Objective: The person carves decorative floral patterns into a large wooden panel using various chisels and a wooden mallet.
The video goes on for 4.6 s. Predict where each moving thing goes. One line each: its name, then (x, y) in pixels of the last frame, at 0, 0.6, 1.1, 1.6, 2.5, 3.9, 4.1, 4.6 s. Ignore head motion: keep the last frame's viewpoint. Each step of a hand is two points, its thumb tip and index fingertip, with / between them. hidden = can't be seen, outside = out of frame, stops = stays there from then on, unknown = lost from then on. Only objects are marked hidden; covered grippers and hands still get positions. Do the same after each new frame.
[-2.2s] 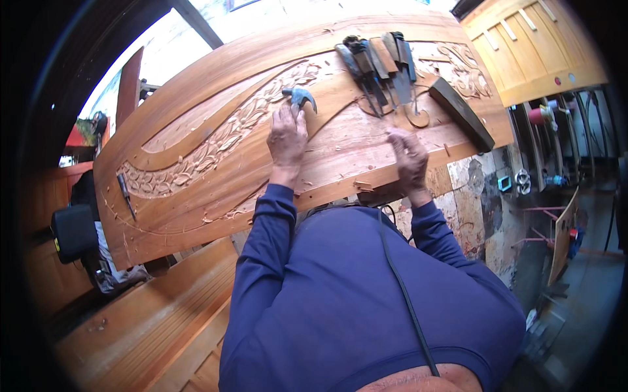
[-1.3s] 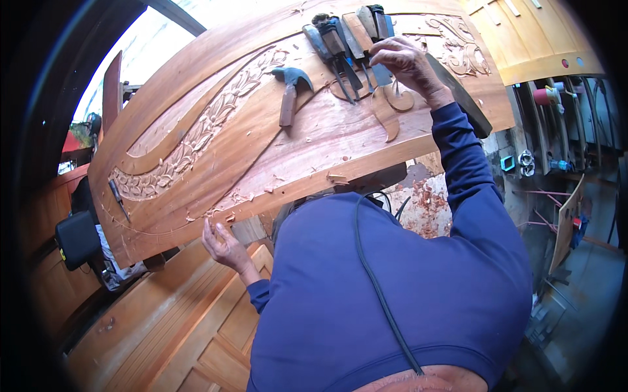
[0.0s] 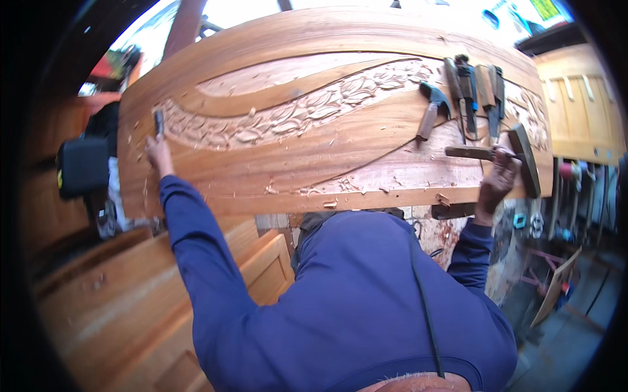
flat chisel with dark handle: (159, 127) (228, 105) (429, 120) (446, 125) stops
narrow chisel with long brown handle: (479, 153) (440, 116) (467, 141) (490, 167) (226, 146) (198, 107) (193, 108) (190, 108)
left hand: (159, 132)/(148, 136) (233, 97)/(228, 97) (440, 117)/(430, 110) (441, 119)/(426, 98) (177, 128)/(177, 119) (198, 105)/(208, 101) (193, 100)/(204, 100) (185, 97)/(199, 103)
right hand: (501, 155)/(499, 151) (426, 113)/(433, 105) (460, 102)/(465, 102) (504, 148)/(494, 134) (223, 141)/(228, 141) (200, 111)/(208, 113) (193, 110)/(202, 110) (191, 114)/(199, 110)

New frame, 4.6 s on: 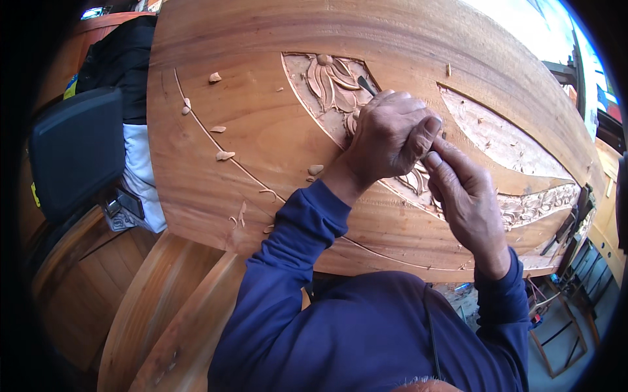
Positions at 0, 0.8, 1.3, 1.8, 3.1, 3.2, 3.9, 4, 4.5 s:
narrow chisel with long brown handle: (412, 129) (407, 134) (400, 134) (398, 155) (393, 149) (390, 147) (396, 165) (399, 164) (304, 125)
left hand: (435, 118)/(431, 128) (430, 122)/(424, 128) (420, 110)/(422, 124) (406, 101)/(393, 124) (347, 68)/(333, 53) (387, 103)/(376, 94) (420, 118)/(395, 139) (422, 117)/(396, 139) (275, 144)/(313, 104)
right hand: (431, 161)/(423, 140) (421, 160)/(411, 139) (410, 154)/(402, 134) (440, 175)/(409, 167) (407, 183)/(403, 157) (407, 179)/(401, 155) (423, 183)/(413, 167) (430, 185)/(413, 174) (335, 182)/(334, 137)

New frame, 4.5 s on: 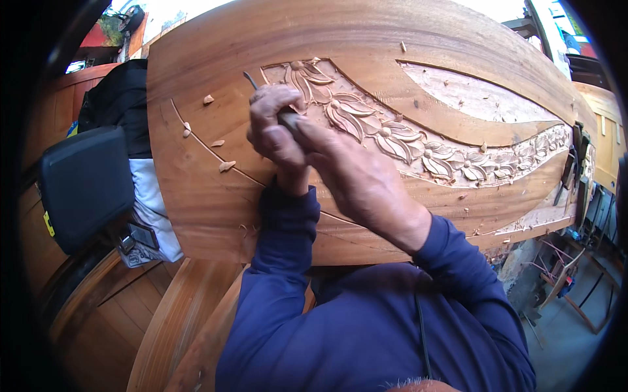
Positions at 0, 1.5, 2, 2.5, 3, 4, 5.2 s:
narrow chisel with long brown handle: (289, 120) (358, 121) (346, 134) (398, 126) (373, 129) (420, 156) (420, 156)
left hand: (266, 130)/(293, 98) (365, 87)/(366, 109) (358, 88)/(352, 109) (432, 107)/(422, 96) (315, 59)/(308, 60) (216, 70)/(217, 72) (516, 128)/(514, 106)
right hand: (326, 161)/(315, 120) (369, 126)/(361, 113) (381, 127)/(363, 135) (408, 150)/(405, 127) (392, 158)/(387, 135) unknown

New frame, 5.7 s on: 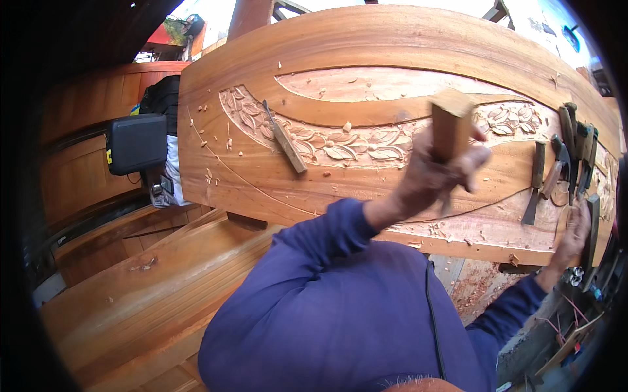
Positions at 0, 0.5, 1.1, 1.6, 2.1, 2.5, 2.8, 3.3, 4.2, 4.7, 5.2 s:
wide chisel with pale block handle: (449, 137) (245, 141) (207, 136) (191, 79) (209, 70) (213, 71) (214, 71) (214, 71) (209, 72) (210, 74) (204, 74)
dark wooden block mallet: (591, 231) (595, 234) (583, 291) (450, 192) (449, 188) (455, 188) (456, 186) (458, 186) hidden hidden (278, 24)
left hand: (475, 157)/(473, 137) (206, 140)/(229, 118) (171, 133)/(188, 116) (161, 66)/(184, 54) (180, 49)/(199, 43) (184, 49)/(202, 43) (183, 51)/(202, 42) (182, 54)/(201, 45) (188, 61)/(199, 51) (193, 62)/(206, 51) (178, 71)/(191, 56)
right hand: (568, 213)/(579, 204) (587, 252)/(600, 249) (572, 283)/(572, 278) (413, 205)/(422, 195) (413, 197)/(418, 192) (418, 198)/(422, 194) (417, 199)/(421, 194) (417, 201)/(422, 195) (246, 58)/(228, 22) (223, 58)/(201, 38) (277, 63)/(261, 26)

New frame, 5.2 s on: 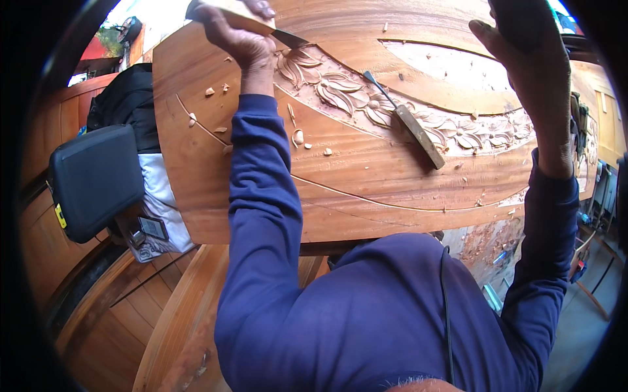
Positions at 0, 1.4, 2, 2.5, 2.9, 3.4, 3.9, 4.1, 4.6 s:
wide chisel with pale block handle: (250, 23) (278, 6) (291, 3) (298, 6) (301, 12) (203, 37) (246, 36) stops
dark wooden block mallet: (522, 20) (526, 27) (541, 28) (493, 21) (456, 21) (520, 160) (515, 152) stops
left hand: (198, 13)/outside outside outside outside outside (135, 67)/(178, 28) outside outside (185, 5)/outside
right hand: (492, 48)/(496, 1) (498, 54)/(508, 5) (504, 55)/(514, 2) outside (457, 71)/(472, 20) (493, 188)/(505, 175) (497, 181)/(503, 171) stops

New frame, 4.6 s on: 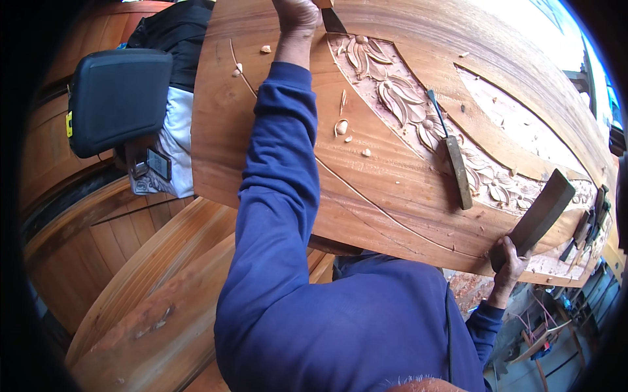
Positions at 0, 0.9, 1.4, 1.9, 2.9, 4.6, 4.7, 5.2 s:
wide chisel with pale block handle: (324, 5) outside outside outside outside outside outside outside
dark wooden block mallet: (536, 218) hidden outside (564, 64) (591, 81) (578, 80) (582, 84) (584, 86)

